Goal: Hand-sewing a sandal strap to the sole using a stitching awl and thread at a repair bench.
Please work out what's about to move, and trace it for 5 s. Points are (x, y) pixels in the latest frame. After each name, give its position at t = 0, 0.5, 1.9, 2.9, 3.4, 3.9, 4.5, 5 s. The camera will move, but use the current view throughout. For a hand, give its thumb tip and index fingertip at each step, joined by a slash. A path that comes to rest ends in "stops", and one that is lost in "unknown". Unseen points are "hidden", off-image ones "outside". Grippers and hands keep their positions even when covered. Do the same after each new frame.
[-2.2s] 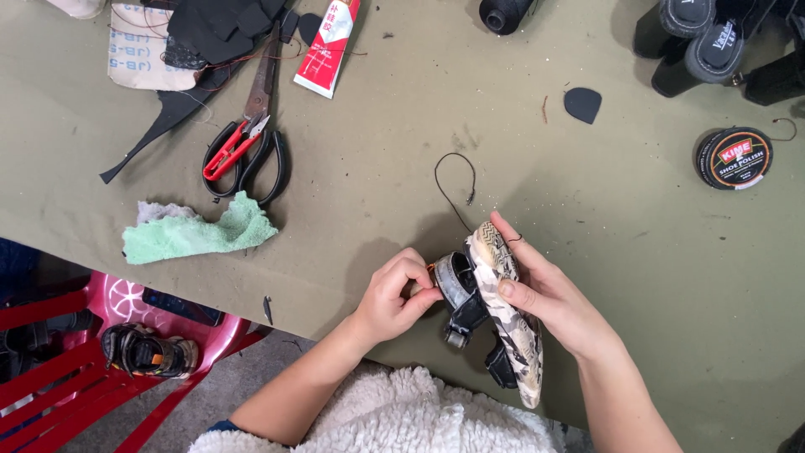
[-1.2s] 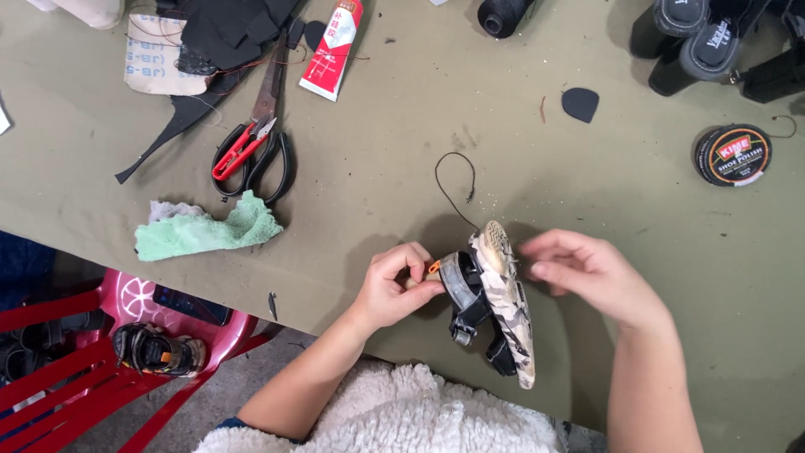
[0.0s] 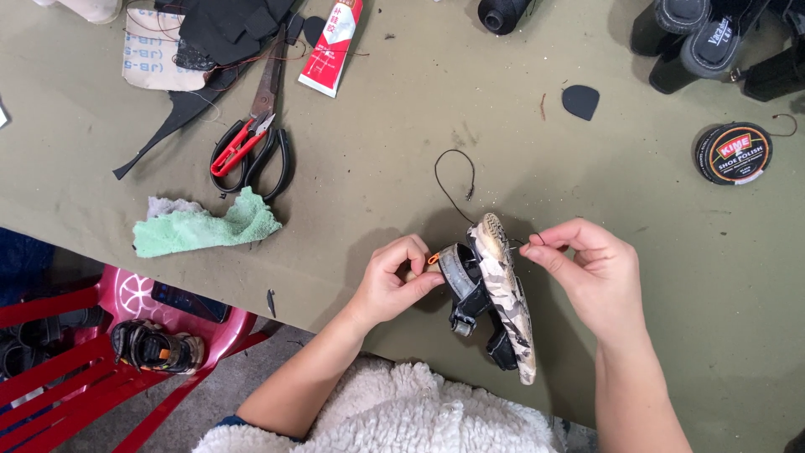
child's black sandal with camouflage sole: (491, 298) (490, 298) (517, 282) (517, 261) stops
wooden-handled stitching awl: (421, 271) (421, 271) (429, 261) (460, 267) (460, 268) (459, 273) (453, 272) (459, 276)
black stitching thread: (527, 242) (516, 249) (450, 194) stops
left hand: (442, 274)/(415, 277) (442, 275)/(415, 276) (452, 257)/(428, 263) (455, 252)/(471, 277) (450, 261)/(465, 283) (443, 267)/(461, 290) (457, 291)/(445, 289) (452, 288)/(454, 295)
right hand: (528, 252)/(535, 238) (521, 265)/(521, 256) (484, 243)/(513, 233) (514, 231)/(531, 220) (512, 229)/(528, 218) stops

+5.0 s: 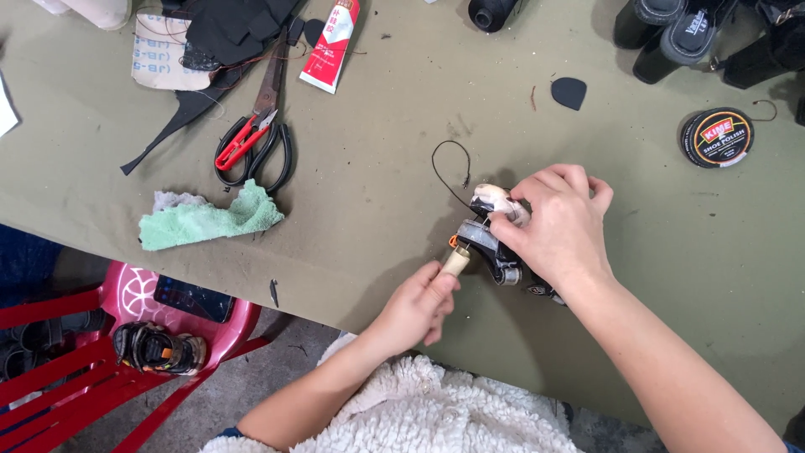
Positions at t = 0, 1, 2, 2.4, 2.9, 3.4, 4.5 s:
child's black sandal with camouflage sole: (509, 249) (503, 249) (523, 245) (513, 266) (509, 263) (510, 264) (512, 274)
wooden-handled stitching awl: (455, 263) (449, 265) (450, 266) (440, 256) (461, 245) (470, 256) (383, 233)
left hand: (448, 274)/(451, 282) (440, 275)/(447, 290) (441, 278)/(449, 291) (437, 272)/(427, 258) (456, 263)/(447, 242) (468, 259)/(442, 274) (480, 252)/(496, 231)
right hand: (503, 216)/(514, 202) (493, 216)/(507, 204) (512, 210)/(531, 193) (521, 214)/(515, 214) (526, 210)/(524, 200) (521, 216)/(518, 205) (520, 230)/(512, 232)

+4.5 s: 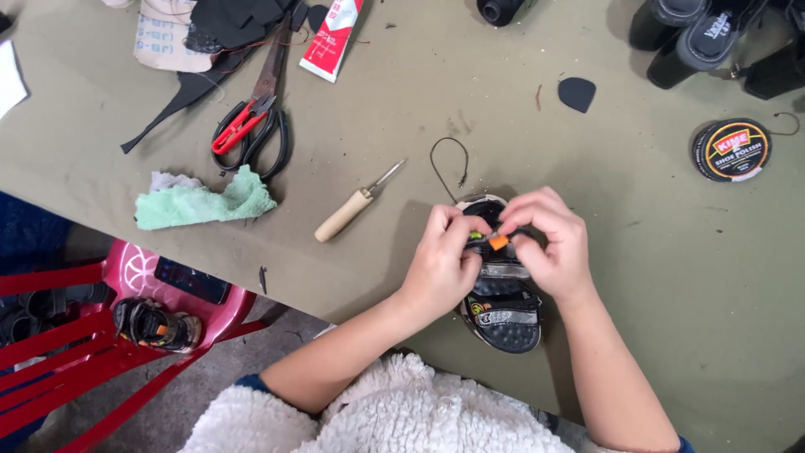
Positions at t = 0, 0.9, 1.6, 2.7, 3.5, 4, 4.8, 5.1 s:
black stitching thread: (443, 181) (443, 181) (444, 191) (496, 210) (502, 213) (495, 210) (502, 217) (501, 217)
left hand: (469, 252)/(486, 232) (493, 256)/(491, 261) (454, 232)/(452, 216) (472, 204)/(484, 197) (491, 208)/(499, 202) (474, 203)/(478, 203) (490, 219)/(486, 219) (491, 218)/(487, 214)
right hand: (510, 232)/(501, 234) (543, 205)/(531, 203) (492, 226)/(507, 233) (502, 223)/(508, 223) (504, 223)/(505, 224) (506, 221)/(508, 224) (506, 224)/(506, 225) (500, 227)/(500, 220)

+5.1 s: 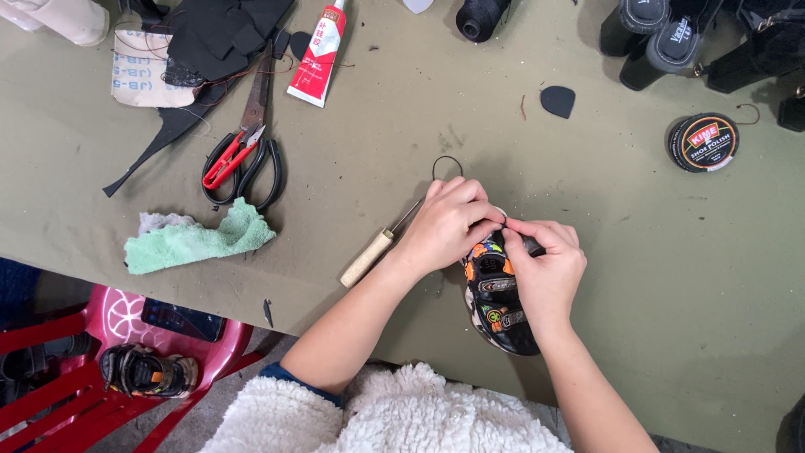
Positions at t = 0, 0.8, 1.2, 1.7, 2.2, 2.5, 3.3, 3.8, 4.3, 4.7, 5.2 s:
child's black sandal with camouflage sole: (499, 282) (499, 282) (499, 282) (499, 282) (499, 282) (501, 282) (478, 329) (477, 332) (472, 327) stops
black stitching thread: (504, 223) (502, 222) (505, 220) (501, 215) (463, 208) (435, 292) (497, 299) (519, 301) (552, 335) (546, 334) (535, 321)
left hand: (497, 225)/(492, 222) (494, 224)/(497, 219) (497, 222)/(498, 210) (502, 223)/(504, 209) (437, 199)/(440, 206) (208, 277)/(279, 260) (493, 224)/(499, 256) (494, 231)/(499, 261) (500, 233)/(495, 262) (504, 238)/(496, 267) (508, 242)/(497, 271)
right hand: (507, 234)/(507, 227) (506, 231)/(509, 229) (513, 228)/(514, 228) (515, 224)/(516, 226) (516, 223)/(517, 228) (524, 219)/(517, 233) (558, 314)/(559, 273) (509, 337)/(524, 350) (582, 356)/(594, 368) (601, 369)/(602, 390) (600, 365)/(592, 391)

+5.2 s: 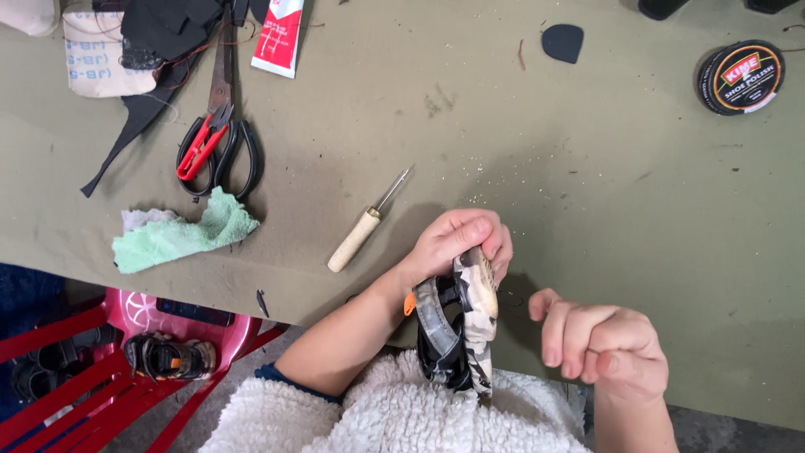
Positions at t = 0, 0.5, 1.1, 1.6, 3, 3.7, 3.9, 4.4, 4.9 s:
child's black sandal with camouflage sole: (457, 322) (453, 323) (451, 325) (449, 320) (537, 319) (537, 325) (519, 338) (569, 338) (559, 310)
black stitching thread: (528, 310) (533, 334) (542, 349) (548, 333) (468, 271) (480, 270) (486, 288) (489, 300) (486, 252)
left hand: (494, 224)/(485, 255) (492, 230)/(478, 260) (490, 228)/(476, 259) (489, 229)/(473, 256) (457, 282)/(464, 286) (482, 291)/(505, 254) (477, 303)/(507, 270) (493, 322)/(516, 254) (449, 243)/(481, 241)
right hand: (600, 360)/(593, 385) (630, 402)/(639, 417) (658, 424)/(680, 428) (682, 395)/(674, 419) (569, 363)/(526, 224) (539, 373)/(527, 235) (524, 382)/(523, 256) (600, 381)/(548, 248) (581, 339)/(547, 217)

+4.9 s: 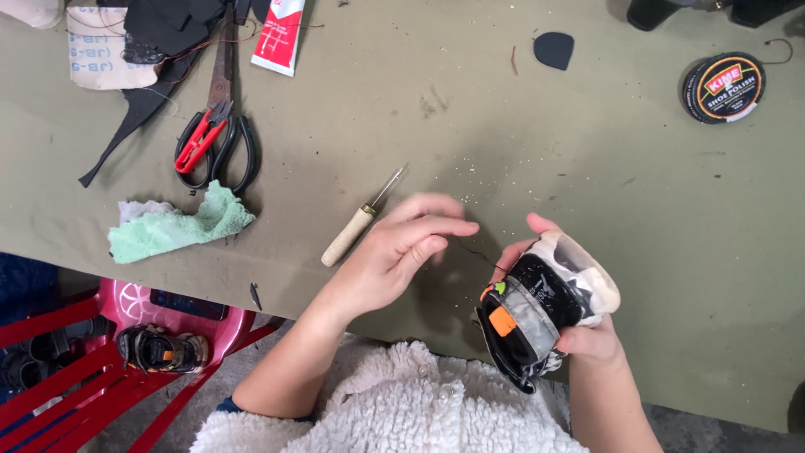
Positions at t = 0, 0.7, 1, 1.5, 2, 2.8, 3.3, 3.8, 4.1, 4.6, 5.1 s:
child's black sandal with camouflage sole: (545, 308) (540, 306) (532, 307) (486, 282) (488, 288) (502, 274) (507, 274) (515, 269) (516, 264) (521, 262) (479, 245)
black stitching thread: (478, 254) (493, 294) (486, 290) (412, 254) (430, 190) (411, 170) (409, 154) (409, 154) (409, 154) (595, 207) (537, 205)
left hand: (440, 242)/(471, 241) (416, 274)/(435, 316) (403, 272)/(426, 311) (355, 204)/(367, 238) (307, 155)/(323, 123) (476, 267)/(471, 219) (448, 251)/(487, 225) (488, 179)/(564, 208) (495, 180)/(559, 201) (560, 214)/(582, 135) (443, 186)/(466, 171)
right hand: (564, 336)/(535, 220) (553, 331)/(527, 220) (538, 334)/(528, 221) (472, 310)/(528, 206) (514, 268)/(480, 208) (753, 164)/(744, 160) (606, 239)/(620, 212) (550, 249)/(614, 213) (551, 250)/(609, 213) (638, 235)/(656, 212) (588, 236)/(595, 227)

